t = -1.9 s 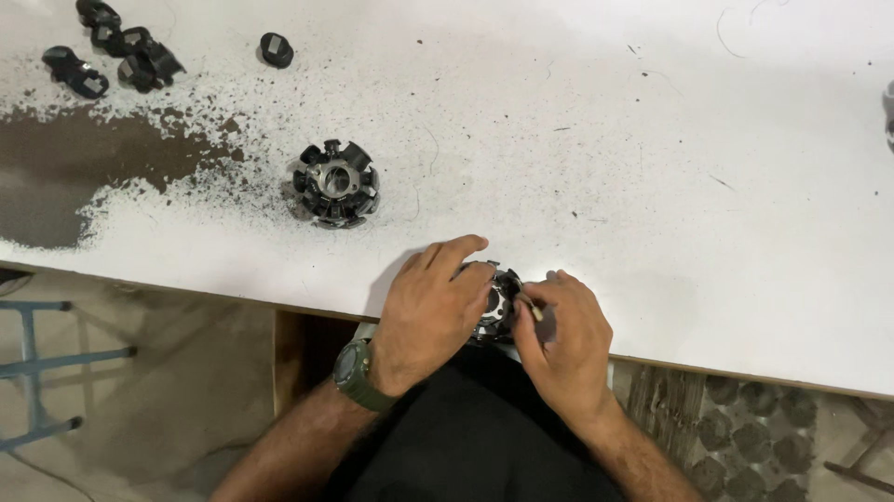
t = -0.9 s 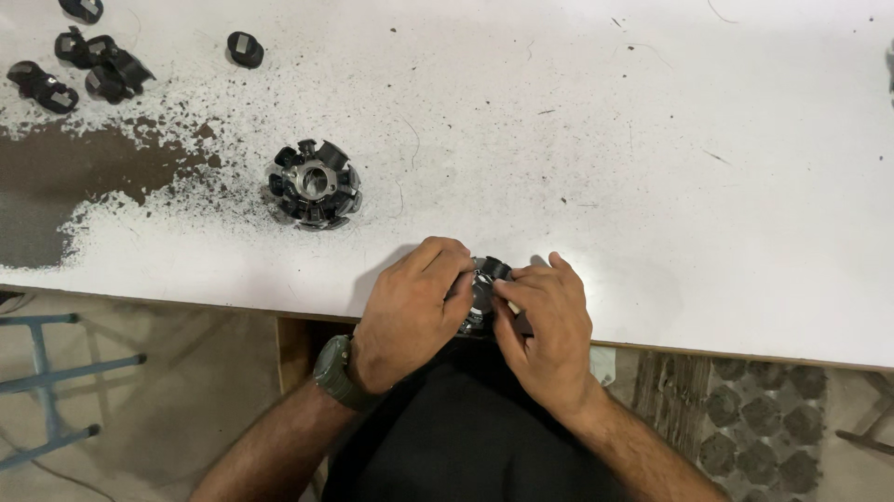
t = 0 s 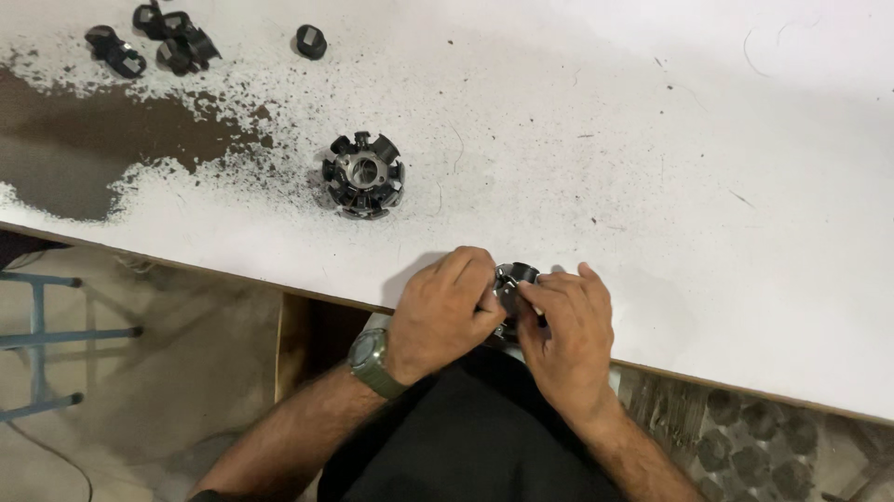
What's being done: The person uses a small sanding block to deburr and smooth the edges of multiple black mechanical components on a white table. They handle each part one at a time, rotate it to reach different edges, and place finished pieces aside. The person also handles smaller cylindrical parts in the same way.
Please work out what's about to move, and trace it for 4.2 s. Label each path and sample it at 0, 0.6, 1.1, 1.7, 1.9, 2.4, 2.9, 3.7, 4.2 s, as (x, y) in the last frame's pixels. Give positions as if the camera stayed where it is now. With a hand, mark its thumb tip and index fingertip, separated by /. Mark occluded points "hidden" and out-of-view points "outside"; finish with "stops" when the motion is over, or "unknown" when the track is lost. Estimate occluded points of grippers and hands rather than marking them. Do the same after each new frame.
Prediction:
small blade with taped handle: (534, 310) (639, 273) (544, 280) (538, 277) (532, 296) (528, 297) (536, 294) (548, 295) (536, 287)
black stator with metal hub: (511, 297) (708, 179) stops
black stator with metal hub: (363, 172) (401, 182) (495, 279) stops
left hand: (483, 283)/(483, 270) (438, 223)/(393, 101) (507, 295)/(495, 273) (504, 289)/(515, 262) (500, 284)/(496, 268) (495, 288)/(494, 278) (497, 284)/(492, 279) (489, 274)/(484, 255) (484, 274)/(483, 263)
right hand: (525, 304)/(526, 286) (635, 281)/(656, 266) (539, 288)/(553, 273) (530, 285)/(541, 267) (523, 300)/(533, 282) (517, 295)/(524, 279) (523, 296)/(532, 283) (531, 288)/(540, 276) (522, 285)/(532, 274)

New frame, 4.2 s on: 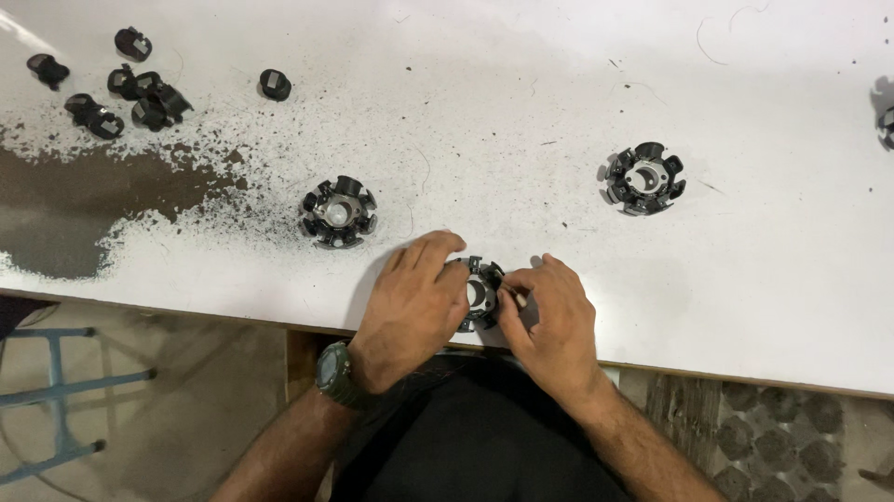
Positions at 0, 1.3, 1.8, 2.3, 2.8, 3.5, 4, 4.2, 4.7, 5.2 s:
small blade with taped handle: (514, 294) (507, 309) (500, 307) (534, 302) (651, 258) (500, 278) (502, 286) (498, 292) stops
black stator with metal hub: (474, 293) (477, 304) (480, 303) (510, 300) (681, 245) stops
black stator with metal hub: (338, 213) (338, 213) (338, 213) (338, 213) (389, 219) (454, 277) (460, 278) stops
left hand: (462, 286)/(460, 276) (459, 290)/(453, 283) (463, 290)/(457, 280) (378, 293)/(371, 288) (434, 241)/(383, 151) (418, 295)/(409, 285) (463, 283)/(456, 265) (459, 284)/(453, 272) (465, 287)/(463, 276) (469, 283)/(463, 282)
right hand: (501, 293)/(508, 281) (492, 310)/(497, 296) (489, 304)/(491, 294) (522, 302)/(528, 290) (647, 253)/(661, 244) (486, 277)/(492, 263) (491, 288)/(500, 269) (492, 293)/(493, 279) stops

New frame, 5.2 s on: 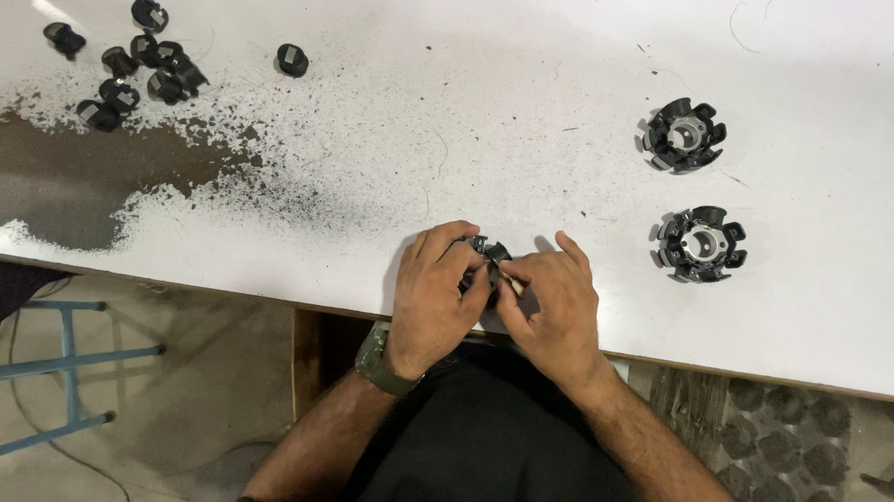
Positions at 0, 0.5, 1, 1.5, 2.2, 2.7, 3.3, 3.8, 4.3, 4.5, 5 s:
small blade with taped handle: (514, 283) (511, 287) (518, 289) (510, 284) (523, 272) (526, 280) (515, 298) (508, 299) (528, 271) (566, 239) (570, 227)
black stator with metal hub: (478, 271) (479, 271) (483, 272) (482, 272) (478, 273) (476, 277) (486, 290) (488, 292) (501, 285) (501, 285) (512, 265)
left hand: (482, 271)/(476, 269) (482, 273)/(476, 270) (486, 272)/(479, 269) (484, 273)/(478, 268) (473, 264)/(465, 252) (460, 271)/(464, 261) (474, 275)/(474, 265) (466, 281)/(470, 273) (450, 262)/(450, 260) (409, 249)/(401, 236) (411, 251)/(398, 228)
right hand: (504, 284)/(506, 270) (504, 286)/(505, 274) (509, 284)/(510, 273) (504, 282)/(502, 271) (509, 270)/(516, 261) (508, 279)/(516, 267) (501, 295)/(506, 281) (494, 299)/(498, 287) (516, 279)/(519, 272) (551, 265)/(558, 257) (496, 312)/(515, 282)

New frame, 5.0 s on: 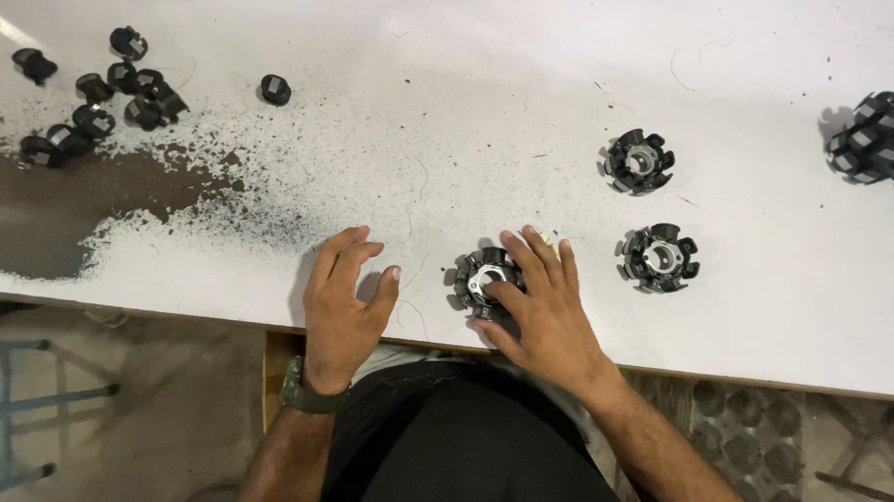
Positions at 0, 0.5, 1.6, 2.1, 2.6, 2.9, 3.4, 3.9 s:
small blade with taped handle: (546, 243) (546, 243) (546, 243) (546, 243) (504, 317) (475, 369) (614, 276) (603, 285)
black stator with metal hub: (661, 258) (661, 258) (646, 166) hidden hidden hidden hidden hidden
black stator with metal hub: (489, 283) (689, 254) (654, 165) hidden hidden hidden hidden hidden
bunch of small black cylindrical parts: (117, 100) (117, 100) (117, 100) (181, 96) (401, 145) (476, 186) (479, 194) (472, 209)
small black cylindrical part: (275, 89) (275, 89) (275, 89) (275, 89) (455, 135) (574, 282) stops
small black cylindrical part: hidden hidden hidden hidden (373, 196) (438, 239) (438, 239) (431, 256)
small black cylindrical part: hidden hidden hidden hidden (361, 181) (411, 223) (411, 223) (407, 249)
left hand: (392, 272)/(379, 250) (377, 259)/(365, 242) unknown
right hand: (475, 329)/(492, 299) (633, 281)/(695, 262) (629, 203)/(660, 176) (565, 255)/(587, 213) (423, 323)/(431, 305) (455, 377)/(467, 365) (608, 281)/(597, 266) (596, 295)/(593, 278)

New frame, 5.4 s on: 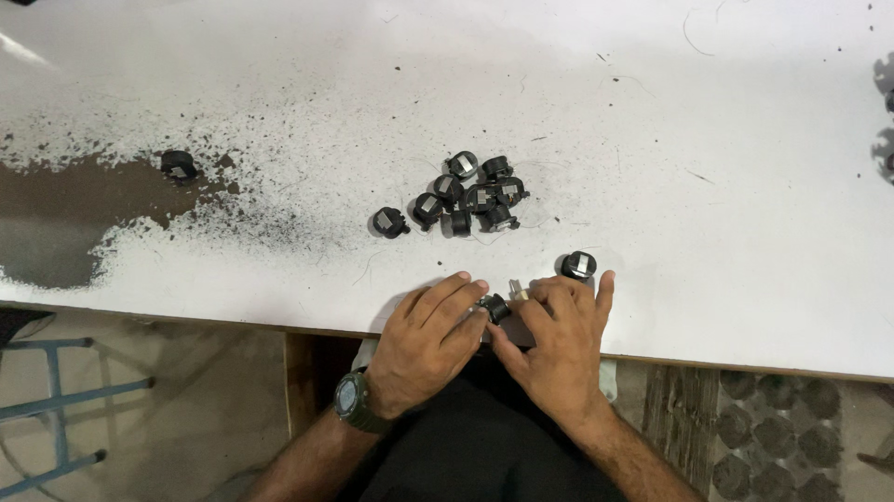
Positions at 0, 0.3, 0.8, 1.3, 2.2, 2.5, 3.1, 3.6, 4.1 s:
small blade with taped handle: (518, 293) (537, 309) (513, 344) (510, 352) (502, 334) (537, 303) (501, 299) (504, 301) (488, 307)
small black cylindrical part: (490, 308) (493, 309) (497, 311) (496, 316) (494, 312) (489, 308) (482, 321) (476, 322) (470, 329)
left hand: (479, 330)/(480, 313) (475, 330)/(471, 318) (480, 332)/(478, 321) (479, 329)/(478, 319) (467, 327)/(463, 315) (462, 313)/(462, 295) (472, 314)/(469, 313) (454, 320)/(456, 320) (460, 315)/(459, 307)
right hand: (493, 330)/(514, 306) (510, 334)/(519, 318) (505, 344)/(509, 333) (502, 348)/(507, 338) (505, 344)/(503, 336) (535, 320)/(518, 305) (486, 343)/(492, 310) (479, 339)/(495, 313) (474, 355)/(483, 322)

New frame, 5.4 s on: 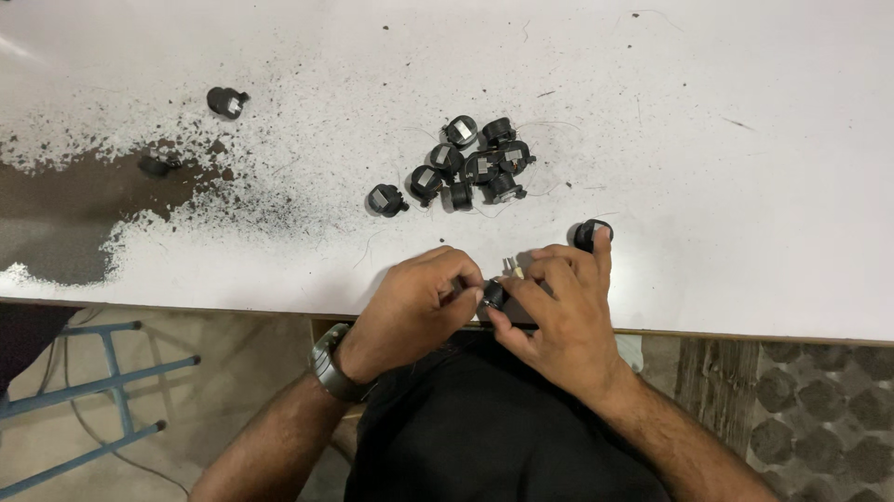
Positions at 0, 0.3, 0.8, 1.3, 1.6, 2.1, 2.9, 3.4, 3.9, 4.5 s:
small blade with taped handle: (514, 269) (514, 271) (517, 267) (522, 263) (519, 323) (524, 315) (517, 317) (515, 316) (523, 323) (524, 317)
left hand: (477, 294)/(473, 287) (470, 298)/(465, 291) (463, 299)/(468, 282) (475, 295)/(473, 285) (481, 295)/(479, 285) (488, 301)/(486, 293) (490, 305)/(484, 298) (490, 304)/(485, 298) (491, 307)/(486, 301) (494, 312)/(491, 307)
right hand: (493, 315)/(505, 285) (494, 316)/(506, 286) (495, 314)/(509, 282) (504, 315)/(513, 279) (523, 330)/(531, 320) (521, 325)/(529, 327) (516, 328)/(525, 330) (517, 329)/(524, 333) (523, 333)/(533, 334) (527, 336)/(531, 333)

